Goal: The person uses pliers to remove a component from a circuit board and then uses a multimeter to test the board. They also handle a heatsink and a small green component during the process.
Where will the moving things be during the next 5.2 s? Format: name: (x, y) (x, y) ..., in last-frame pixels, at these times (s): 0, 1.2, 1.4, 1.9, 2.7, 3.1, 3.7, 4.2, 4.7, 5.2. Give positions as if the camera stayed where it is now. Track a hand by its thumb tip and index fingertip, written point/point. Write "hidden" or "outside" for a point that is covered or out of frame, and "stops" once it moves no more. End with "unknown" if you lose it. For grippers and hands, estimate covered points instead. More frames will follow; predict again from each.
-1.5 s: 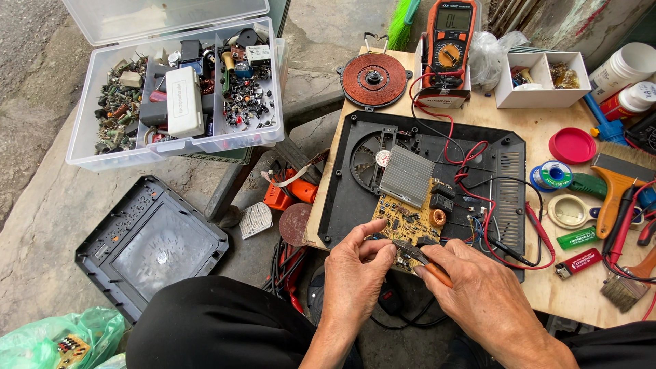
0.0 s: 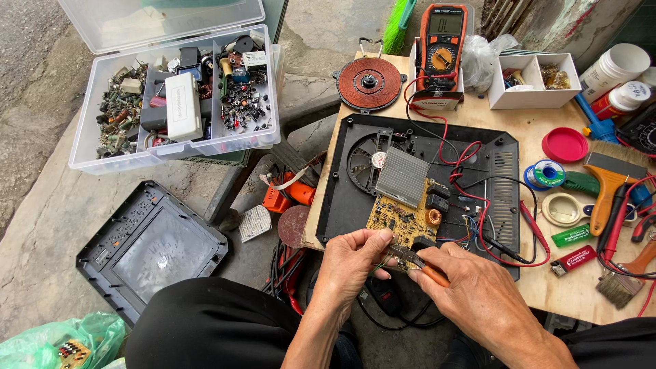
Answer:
orange-handled cutting pliers: (422, 265) (464, 233) (508, 222) (545, 224) (547, 228) stops
thin green wire: hidden (148, 20) (173, 15) (218, 34) (229, 112) stops
tiny electronic component with wire leads: (387, 246) hidden hidden hidden hidden (390, 229) (420, 242) (428, 246) (420, 246) (421, 248)
left hand: (391, 232)/(393, 245) (145, 2)/(165, 12) (170, 6)/(180, 15) (215, 9)/(223, 18) (330, 163)/(342, 167) (377, 229)/(383, 231) (410, 245)/(419, 245) (419, 247)/(425, 249) (412, 246)/(417, 250) (413, 246)/(420, 251)
right hand: (414, 277)/(425, 273) (447, 232)/(463, 226) (484, 222)/(507, 217) (526, 223)/(556, 228) (499, 199)/(500, 195) (417, 227)/(409, 220) (426, 249)/(423, 245) (435, 255)/(433, 251) (428, 251)/(426, 248) (431, 251)/(426, 249)

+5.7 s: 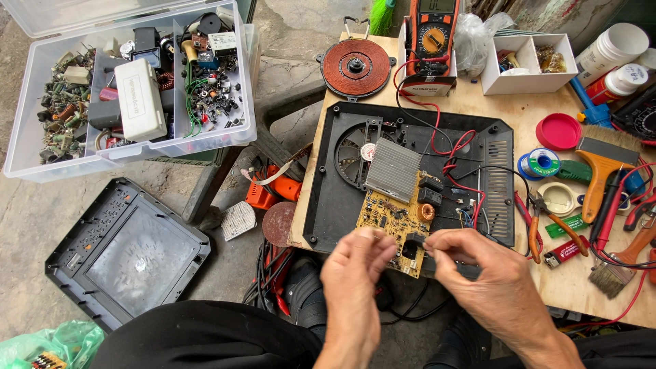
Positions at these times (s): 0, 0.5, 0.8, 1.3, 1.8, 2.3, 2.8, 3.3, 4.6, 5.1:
tiny electronic component with wire leads: (377, 232) (396, 232) (403, 236) (405, 238) (404, 251) (367, 231) (389, 250) (394, 253) stops
left hand: (374, 232)/(381, 232) (388, 236)/(391, 230) (394, 240)/(400, 234) (397, 243)/(404, 234) (397, 254)/(401, 254) (357, 234)/(366, 237) (379, 244)/(383, 253) (385, 247)/(389, 252) (389, 245)/(394, 249) (388, 248)/(395, 251)
right hand: (439, 253)/(428, 248) (416, 262)/(409, 243) (409, 249)/(404, 239) (408, 248)/(403, 244) (407, 260)/(404, 257) (411, 282)/(412, 291) (401, 259)/(405, 246) (401, 264)/(401, 254) stops

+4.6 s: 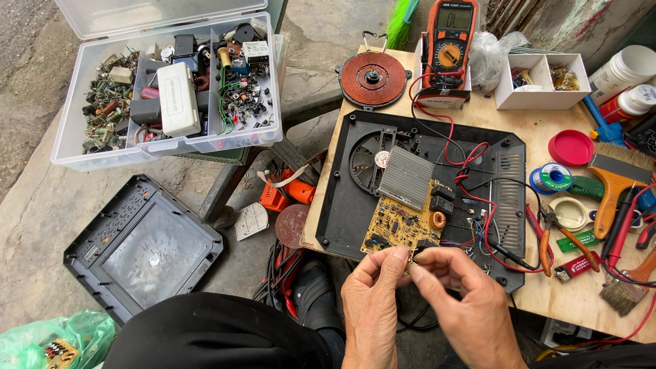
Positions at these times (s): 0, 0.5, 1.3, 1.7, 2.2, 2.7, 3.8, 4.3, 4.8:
left hand: (402, 250)/(407, 254) (401, 253)/(407, 256) (403, 254)/(409, 255) (402, 251)/(407, 255) (402, 260)/(411, 262) (402, 261)/(406, 265) (405, 260)/(410, 271) (408, 260)/(410, 265) (406, 260)/(408, 274)
right hand: (416, 272)/(417, 266) (416, 268)/(417, 261) (417, 268)/(416, 261) (429, 267)/(432, 251) (420, 267)/(425, 257) (420, 272)/(417, 273) (422, 273)/(422, 265) (427, 277)/(427, 261) (422, 274)/(423, 264)

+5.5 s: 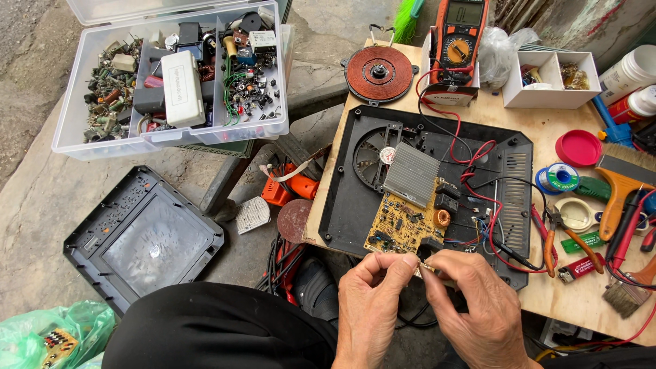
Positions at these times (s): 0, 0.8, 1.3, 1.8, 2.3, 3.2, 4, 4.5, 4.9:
tiny electronic component with wire leads: (421, 263) (423, 260) (419, 262) (424, 261) (421, 261) (413, 248) (427, 247) (432, 253) (434, 258)
red multimeter probe: (542, 230) (542, 230) (542, 230) (542, 230) (542, 230) (542, 230) (542, 230) (534, 216) (648, 202)
black multimeter probe: (514, 254) (514, 254) (514, 254) (514, 254) (514, 254) hidden (511, 241) (506, 255) (514, 237)
left hand: (412, 257)/(414, 266) (413, 257)/(416, 261) (411, 256)/(415, 270) (416, 258)/(419, 262) (411, 255)/(414, 267) (408, 247)/(410, 247) (423, 251)/(419, 241) (433, 259)/(421, 238) (432, 261)/(420, 247)
right hand: (428, 271)/(433, 264) (435, 274)/(435, 263) (427, 270)/(431, 261) (435, 268)/(428, 271) (428, 271)/(429, 259) (501, 244)/(497, 235) (493, 240)/(493, 231) (533, 230)/(540, 221) (633, 198)/(621, 202)

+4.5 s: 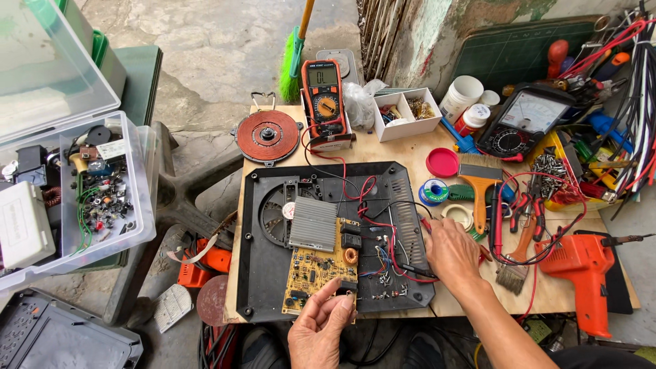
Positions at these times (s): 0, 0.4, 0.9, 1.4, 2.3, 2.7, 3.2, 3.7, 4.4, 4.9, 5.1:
tiny electronic component with wire leads: (348, 294) (351, 298) (339, 294) (341, 286) (341, 289) (340, 290) (333, 291) (338, 292) (336, 290) stops
red multimeter probe: (428, 228) (486, 203) (411, 252) (465, 265) (385, 312) (384, 311) (386, 318) (381, 313) (378, 312) (379, 307) (370, 304)
black multimeter probe: (415, 271) (409, 257) (402, 253) (443, 259) (368, 305) (366, 303) (368, 311) (365, 305) (356, 309) (362, 323) (352, 320)
left hand: (349, 300)/(337, 282) (349, 303)/(338, 290) (338, 299)/(332, 290) (340, 293)/(336, 281) (340, 294)/(331, 274) (340, 294)/(329, 272) (331, 293)/(320, 271) (337, 298)/(324, 272) (330, 294)/(323, 274) (328, 295)/(321, 274) (327, 294)/(317, 273)
right hand: (432, 239)/(435, 230) (476, 202)/(472, 206) (405, 258)/(406, 250) (446, 268)/(455, 269) (377, 321)/(370, 304) (377, 323)/(369, 304) (376, 329)/(370, 308) (373, 322)/(365, 303) (370, 324)/(362, 299) (368, 298)/(348, 288) (359, 302)/(343, 286)

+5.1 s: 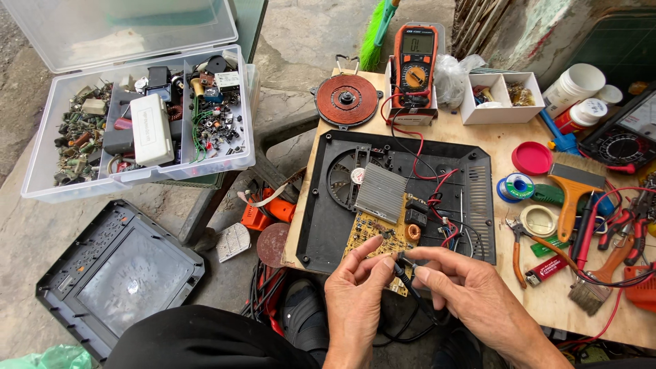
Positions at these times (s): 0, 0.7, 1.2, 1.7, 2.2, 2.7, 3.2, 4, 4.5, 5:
tiny electronic component with wire leads: (395, 256) (393, 254) (392, 254) (392, 253) (393, 251) (389, 237) (400, 152) (391, 157) (388, 161) (400, 165)
red multimeter probe: (432, 279) (430, 289) (430, 289) (430, 289) (431, 262) (432, 233) (432, 201) (421, 193) (422, 201) (429, 206)
black multimeter probe: (411, 289) (406, 285) (404, 286) (403, 286) (401, 272) (397, 257) (414, 206) (399, 197) (400, 211) (409, 204)
left hand: (391, 258)/(382, 238) (390, 259)/(385, 236) (390, 261)/(385, 237) (390, 259)/(383, 237) (390, 256)/(381, 236) (386, 236)/(374, 211) (397, 152)/(384, 129) (387, 157)/(375, 135) (384, 164)/(374, 140) (400, 163)/(389, 142)
right hand: (420, 274)/(403, 256) (408, 271)/(392, 255) (409, 268)/(392, 256) (409, 268)/(394, 257) (405, 265)/(394, 260) (406, 248)/(393, 243) (416, 169)/(397, 163) (403, 169)/(387, 166) (407, 174)/(390, 169) (413, 180)/(396, 175)

